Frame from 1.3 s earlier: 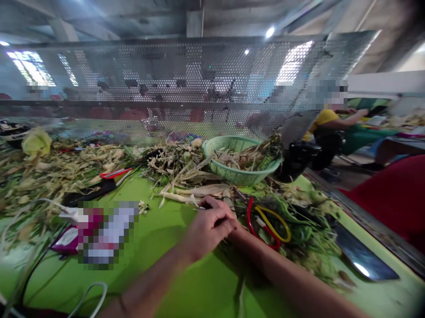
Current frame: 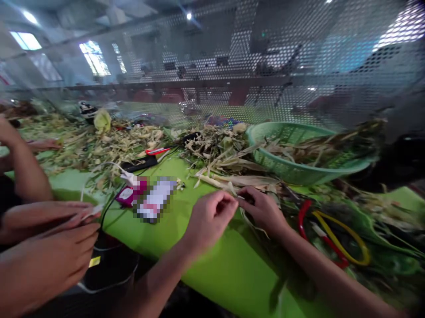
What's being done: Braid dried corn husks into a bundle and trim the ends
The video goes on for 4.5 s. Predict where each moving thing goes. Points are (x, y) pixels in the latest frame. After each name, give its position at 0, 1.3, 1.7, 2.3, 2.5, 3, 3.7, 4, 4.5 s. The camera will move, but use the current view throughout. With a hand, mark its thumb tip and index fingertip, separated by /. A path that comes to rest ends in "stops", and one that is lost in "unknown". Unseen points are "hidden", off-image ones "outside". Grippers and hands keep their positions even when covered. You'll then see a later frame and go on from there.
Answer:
knotted corn husk bundle: (239, 203) (236, 195) (242, 189) (253, 179) (253, 179) (252, 179) (250, 179) (249, 178) (247, 182)
left hand: (234, 203)/(234, 207) (293, 258)/(313, 242) (259, 166)/(260, 162) (252, 180)/(256, 179) (254, 179)/(256, 179) (253, 177)/(251, 177) (251, 177)/(250, 179) (251, 179)/(248, 174) (198, 216)/(199, 205)

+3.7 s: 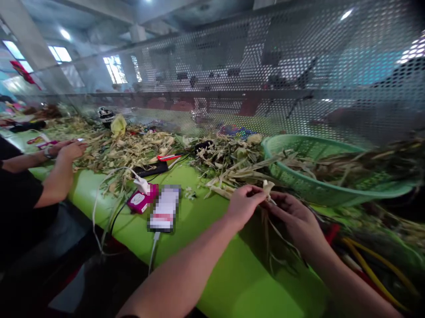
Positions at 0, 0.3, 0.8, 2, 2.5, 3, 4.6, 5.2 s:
left hand: (269, 194)/(267, 195) (269, 196)/(265, 190) (211, 232)/(212, 219) (248, 249)/(248, 226) (244, 231)/(244, 215) (265, 195)/(262, 193) (262, 194)/(263, 195) (265, 197)/(266, 197)

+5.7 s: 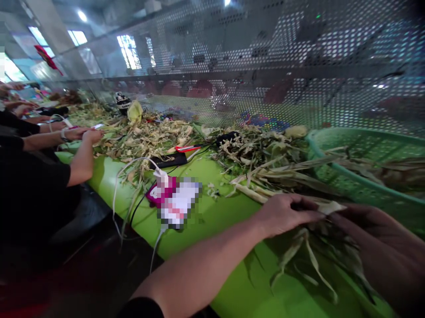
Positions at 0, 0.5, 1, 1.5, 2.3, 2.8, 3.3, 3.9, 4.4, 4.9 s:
knotted corn husk bundle: (324, 213) (321, 213) (328, 217) (338, 220) (337, 214) (333, 214) (328, 213) (319, 207) (319, 206) (304, 189)
smartphone with lit screen: (181, 202) (181, 202) (181, 202) (181, 202) (181, 202) (181, 202) (181, 202) (181, 194) (192, 182) (193, 185)
left hand: (330, 218)/(324, 211) (320, 220)/(313, 216) (337, 218)/(329, 219) (350, 230)/(343, 222) (348, 223)/(338, 214) (342, 220)/(333, 222) (328, 222)/(324, 218) (322, 216)/(317, 212) (315, 212)/(315, 209) unknown
right hand: (328, 214)/(333, 209) (337, 215)/(338, 211) (355, 212)/(353, 217) (372, 210)/(370, 217) (360, 213)/(349, 209) (351, 213)/(348, 214) (206, 231)/(188, 226) (163, 228)/(157, 223) (184, 205)/(177, 203) (320, 196)/(311, 189)

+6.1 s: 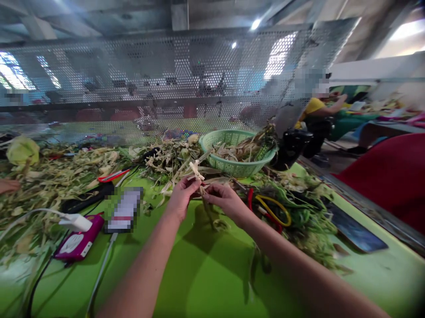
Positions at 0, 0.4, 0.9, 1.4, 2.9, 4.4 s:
left hand: (202, 181)/(200, 179) (198, 180)/(196, 180) (202, 183)/(196, 178) (205, 185)/(200, 179) (202, 189)/(202, 179) (206, 189)/(205, 190)
right hand: (204, 194)/(208, 197) (205, 197)/(204, 197) (206, 193)/(205, 194) (209, 196)/(209, 198) (205, 193)/(206, 195) (216, 194)/(211, 192)

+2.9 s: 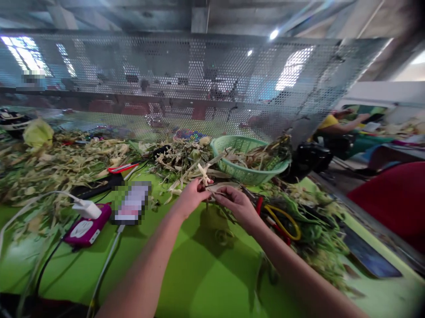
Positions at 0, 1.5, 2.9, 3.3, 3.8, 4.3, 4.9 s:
knotted corn husk bundle: (205, 178) (204, 181) (202, 172) (207, 171) (206, 169) (204, 168) (197, 166)
left hand: (213, 192)/(213, 182) (217, 192)/(215, 193) (215, 189)/(211, 187) (218, 191)/(212, 190) (214, 190)/(212, 188) (211, 189)/(208, 187) (208, 186)/(205, 185)
right hand: (217, 196)/(216, 198) (225, 198)/(220, 196) (220, 193)/(217, 188) (217, 196)/(220, 197) (219, 193)/(221, 196) stops

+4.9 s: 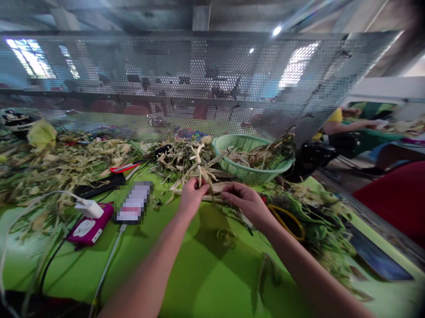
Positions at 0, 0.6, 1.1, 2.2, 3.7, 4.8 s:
knotted corn husk bundle: (199, 165) (216, 171) (226, 177) (219, 195) (220, 221) (216, 225)
flat dried corn husk leaf: hidden hidden hidden (214, 186) (227, 191) (254, 188)
left hand: (210, 186)/(207, 185) (220, 191)/(218, 190) (215, 195)/(213, 195) unknown
right hand: (223, 193)/(224, 197) (227, 189)/(228, 193) (239, 181)/(238, 185) (225, 200)/(228, 204) (242, 196)/(246, 200) (253, 182)/(250, 178)

